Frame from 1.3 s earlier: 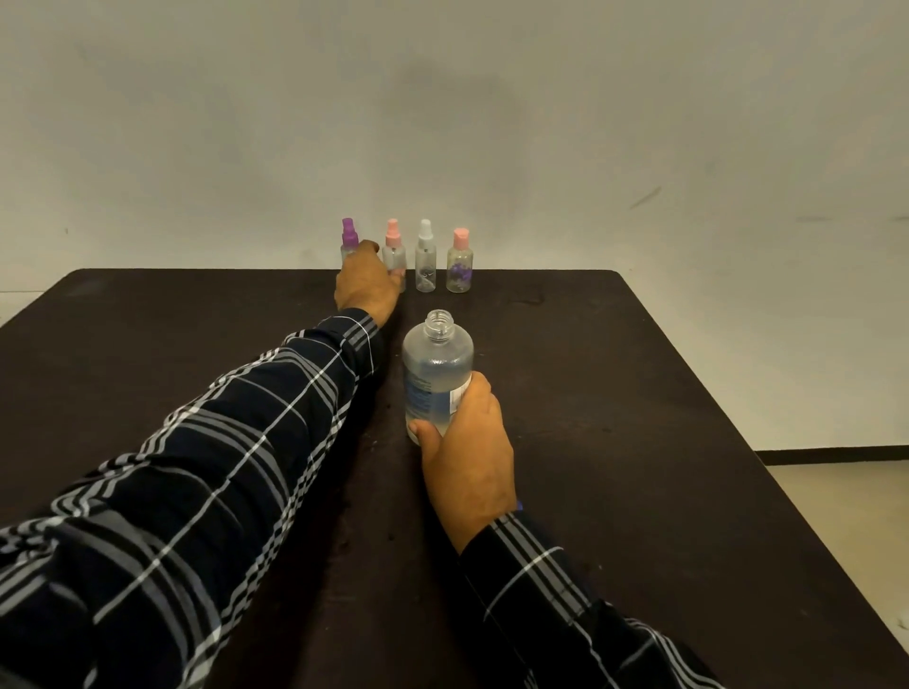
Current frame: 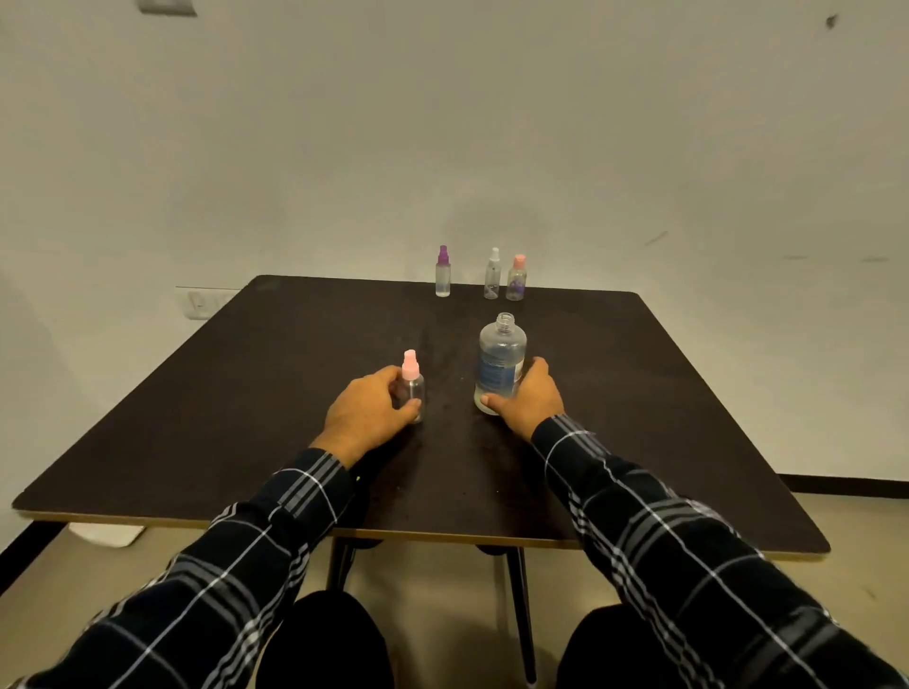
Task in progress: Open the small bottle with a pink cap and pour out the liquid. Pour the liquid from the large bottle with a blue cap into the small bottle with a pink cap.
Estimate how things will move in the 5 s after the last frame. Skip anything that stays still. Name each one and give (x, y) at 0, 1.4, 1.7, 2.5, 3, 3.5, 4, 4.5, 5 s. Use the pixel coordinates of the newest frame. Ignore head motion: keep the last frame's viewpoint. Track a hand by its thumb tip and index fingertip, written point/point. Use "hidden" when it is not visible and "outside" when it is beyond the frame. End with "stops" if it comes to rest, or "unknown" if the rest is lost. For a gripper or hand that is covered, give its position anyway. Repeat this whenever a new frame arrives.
large clear bottle with blue label: (498, 365) (497, 360) (497, 360) (497, 360) (497, 360) (495, 364) (459, 368) (448, 374) (444, 372)
pink spray cap with tube: (411, 365) (411, 369) (410, 366) (458, 335) (433, 391) (413, 437) stops
right hand: (483, 395)/(528, 367) (393, 380)/(411, 356) (406, 369)/(413, 365) (453, 337)/(457, 322) (443, 411)/(469, 401) (474, 372)/(513, 336) (455, 393)/(465, 337) (452, 397)/(452, 345) (451, 396)/(449, 343)

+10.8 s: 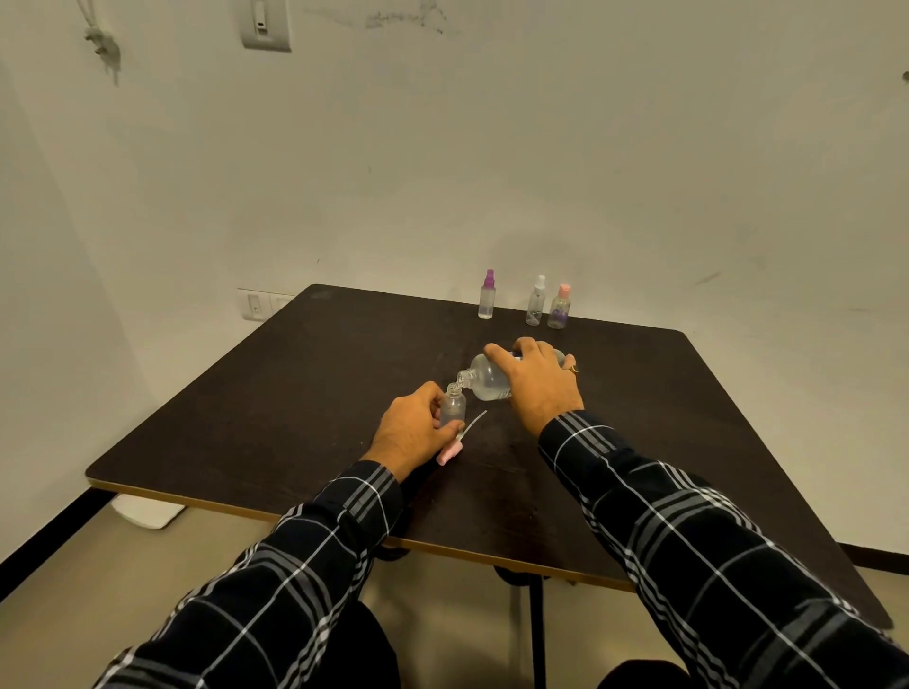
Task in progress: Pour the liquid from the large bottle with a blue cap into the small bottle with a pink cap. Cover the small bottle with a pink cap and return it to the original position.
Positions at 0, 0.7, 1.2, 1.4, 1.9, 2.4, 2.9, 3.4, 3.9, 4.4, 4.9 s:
large clear bottle with blue label: (498, 378) (499, 377) (498, 379) (498, 379) (496, 383) (525, 386) (532, 380) stops
pink spray cap with tube: (450, 452) (450, 452) (450, 452) (450, 452) (450, 452) (450, 452) (450, 452) (468, 396) (481, 346) (439, 377) (439, 375)
left hand: (459, 424)/(446, 408) (459, 423)/(447, 407) (460, 424)/(446, 408) (458, 424)/(446, 408) (458, 424)/(445, 408) (459, 423)/(445, 408) (451, 421)/(438, 405) (445, 422)/(431, 405) stops
right hand: (508, 398)/(491, 346) (507, 398)/(490, 346) (506, 399)/(488, 347) (506, 400)/(488, 348) (501, 403)/(493, 353) (505, 393)/(537, 360) (466, 452)/(461, 431) (467, 400)/(460, 385) (479, 353)/(480, 338) (439, 380)/(436, 368) (430, 389)/(445, 361)

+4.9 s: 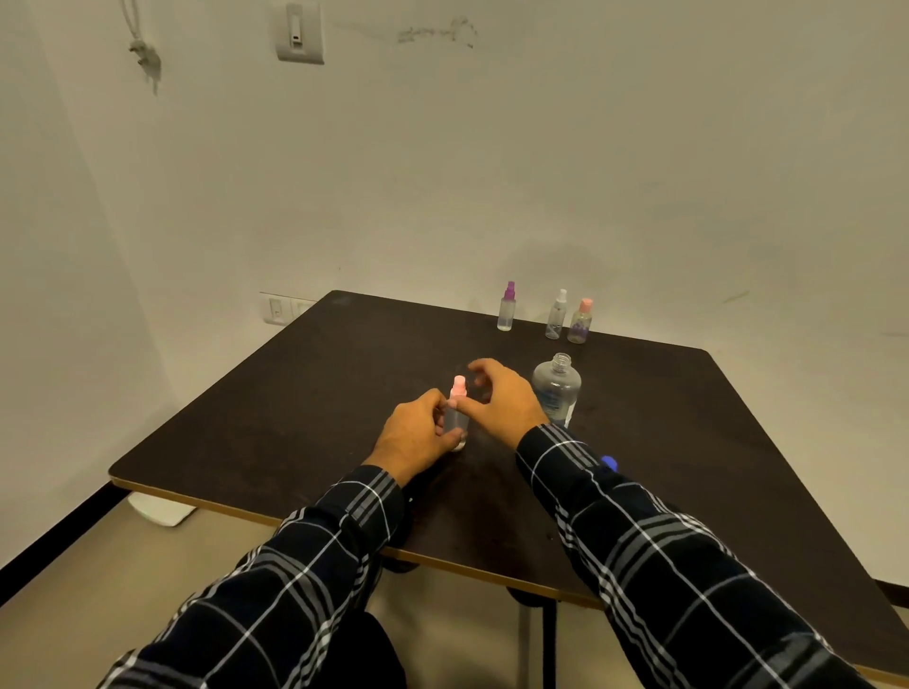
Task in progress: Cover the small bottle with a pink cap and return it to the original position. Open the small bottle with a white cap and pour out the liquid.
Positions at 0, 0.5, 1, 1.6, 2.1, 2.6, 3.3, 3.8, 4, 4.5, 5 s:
large clear bottle with blue label: (555, 393) (555, 393) (555, 393) (555, 393) (555, 393) (579, 382) (639, 363) (632, 363) (629, 364) (627, 368) (625, 372)
small clear bottle for pink sprayer: (456, 422) (456, 423) (454, 423) (452, 422) (458, 422) (479, 404) (536, 318) (537, 319) (537, 314) hidden hidden
pink spray cap with tube: (459, 388) (458, 391) (459, 393) (459, 392) (460, 392) (481, 376) (538, 296) stops
left hand: (459, 432)/(449, 416) (461, 432)/(449, 414) (459, 434)/(449, 416) (459, 431)/(449, 418) (466, 433)/(452, 414) (488, 413)/(476, 397) (544, 326)/(531, 314) (544, 324)/(531, 317) (541, 319)/(529, 315) (563, 312)/(554, 296) (565, 304)/(554, 307)
right hand: (450, 401)/(465, 373) (453, 402)/(457, 376) (451, 404)/(463, 384) (456, 397)/(459, 389) (527, 423)/(595, 405) (551, 409)/(581, 391) (609, 398)/(632, 378) stops

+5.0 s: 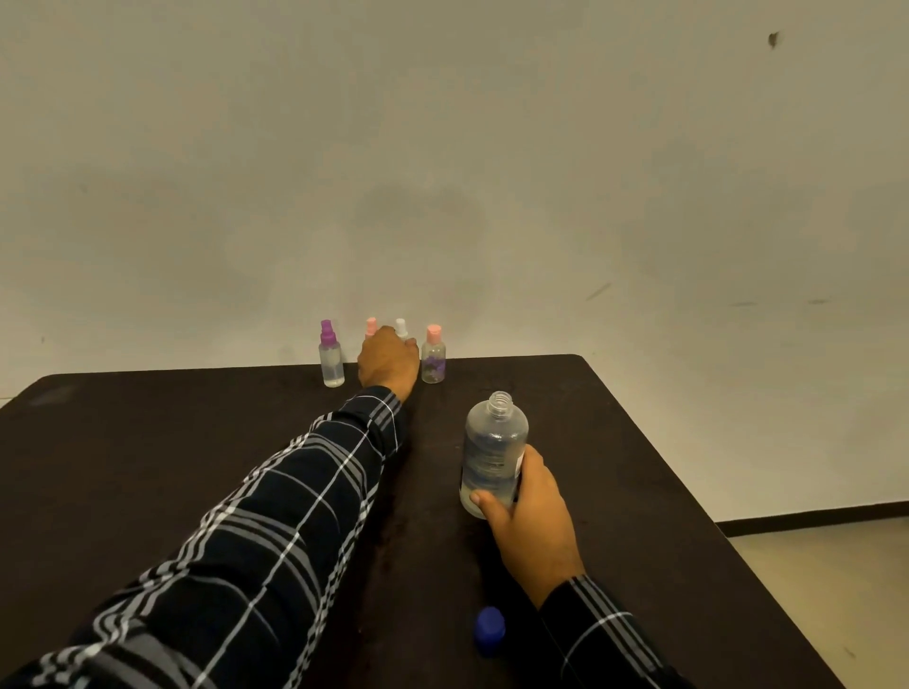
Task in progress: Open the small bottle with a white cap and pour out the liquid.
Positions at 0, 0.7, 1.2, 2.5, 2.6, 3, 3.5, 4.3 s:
large clear bottle with blue label: (493, 453) (467, 496) (454, 569) stops
small clear bottle for white sprayer: (408, 341) (344, 492) (255, 646) (295, 657) (298, 658) (297, 656) stops
white spray cap with tube: (401, 327) (343, 441) (238, 593) (280, 600) (282, 599) (281, 597) (281, 596) (282, 583)
left hand: (408, 337)/(396, 341) (367, 460)/(341, 446) (267, 632)/(249, 593) (298, 663)/(285, 625) stops
right hand: (478, 489)/(502, 446) (455, 540)/(478, 489) (456, 576)/(509, 514) (285, 628)/(280, 591) (277, 646)/(280, 574) (287, 624)/(282, 588) (282, 632)/(279, 578) (280, 609)/(286, 568)

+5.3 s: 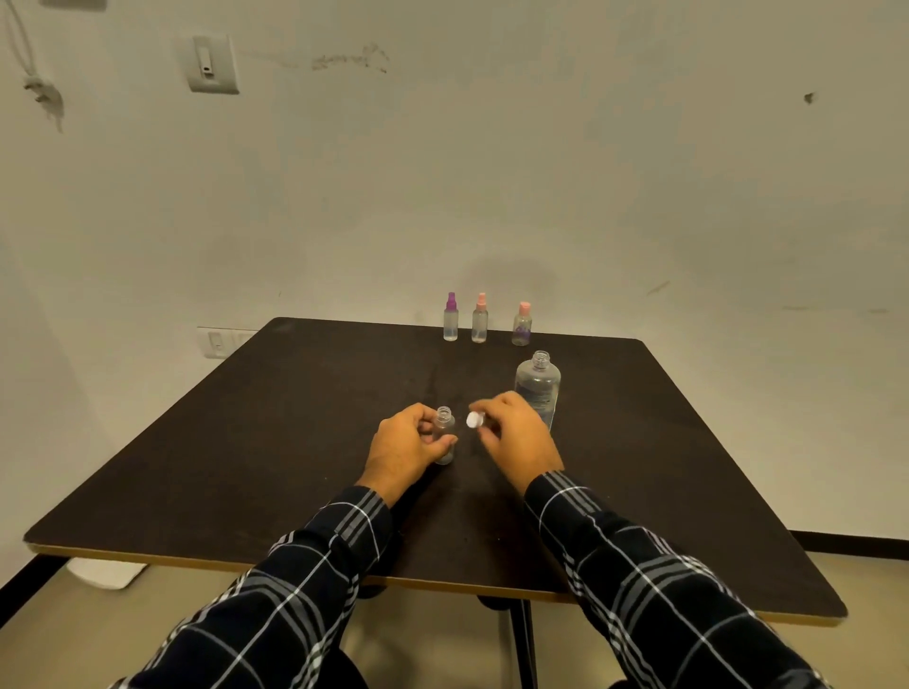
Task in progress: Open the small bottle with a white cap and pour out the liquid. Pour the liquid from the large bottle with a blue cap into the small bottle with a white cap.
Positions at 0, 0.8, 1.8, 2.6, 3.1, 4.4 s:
large clear bottle with blue label: (537, 391) (534, 398) (490, 398) (484, 403) (483, 401) (482, 395)
white spray cap with tube: (474, 419) (467, 461) stops
right hand: (480, 426)/(471, 407) (512, 412)/(562, 385) (496, 423)/(489, 374) (490, 424)/(480, 376) (493, 417)/(479, 372) (498, 408)/(479, 365)

